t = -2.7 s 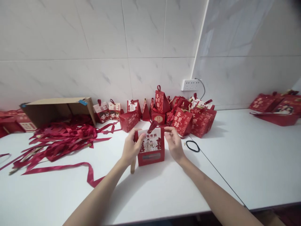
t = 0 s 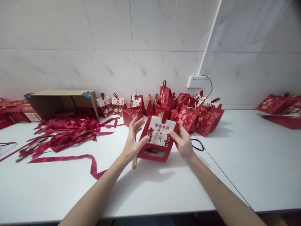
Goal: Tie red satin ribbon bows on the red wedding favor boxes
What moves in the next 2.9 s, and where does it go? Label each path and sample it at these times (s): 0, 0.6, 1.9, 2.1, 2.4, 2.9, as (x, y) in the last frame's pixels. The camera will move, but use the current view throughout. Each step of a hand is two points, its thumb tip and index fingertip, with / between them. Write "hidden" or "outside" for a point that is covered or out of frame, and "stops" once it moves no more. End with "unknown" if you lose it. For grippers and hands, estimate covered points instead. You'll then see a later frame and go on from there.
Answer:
red favor box with white illustrated flap and window: (158, 139) (168, 128) (162, 132) (160, 127) (161, 128) (162, 130)
left hand: (149, 136)/(139, 116) (156, 144)/(150, 125) (145, 130)/(147, 131) (144, 127)/(146, 125) (152, 138)/(146, 119) (154, 144)/(147, 119)
right hand: (170, 130)/(169, 124) (184, 123)/(184, 119) (172, 127)/(170, 128) (175, 125)/(174, 125) (174, 126)/(176, 126) (174, 130)/(177, 125)

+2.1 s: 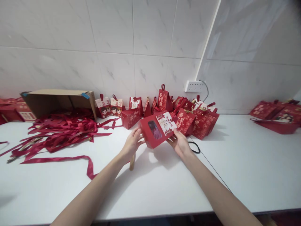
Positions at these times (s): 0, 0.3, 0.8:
left hand: (142, 128)/(144, 127) (150, 139)/(145, 121) (152, 146)/(146, 121)

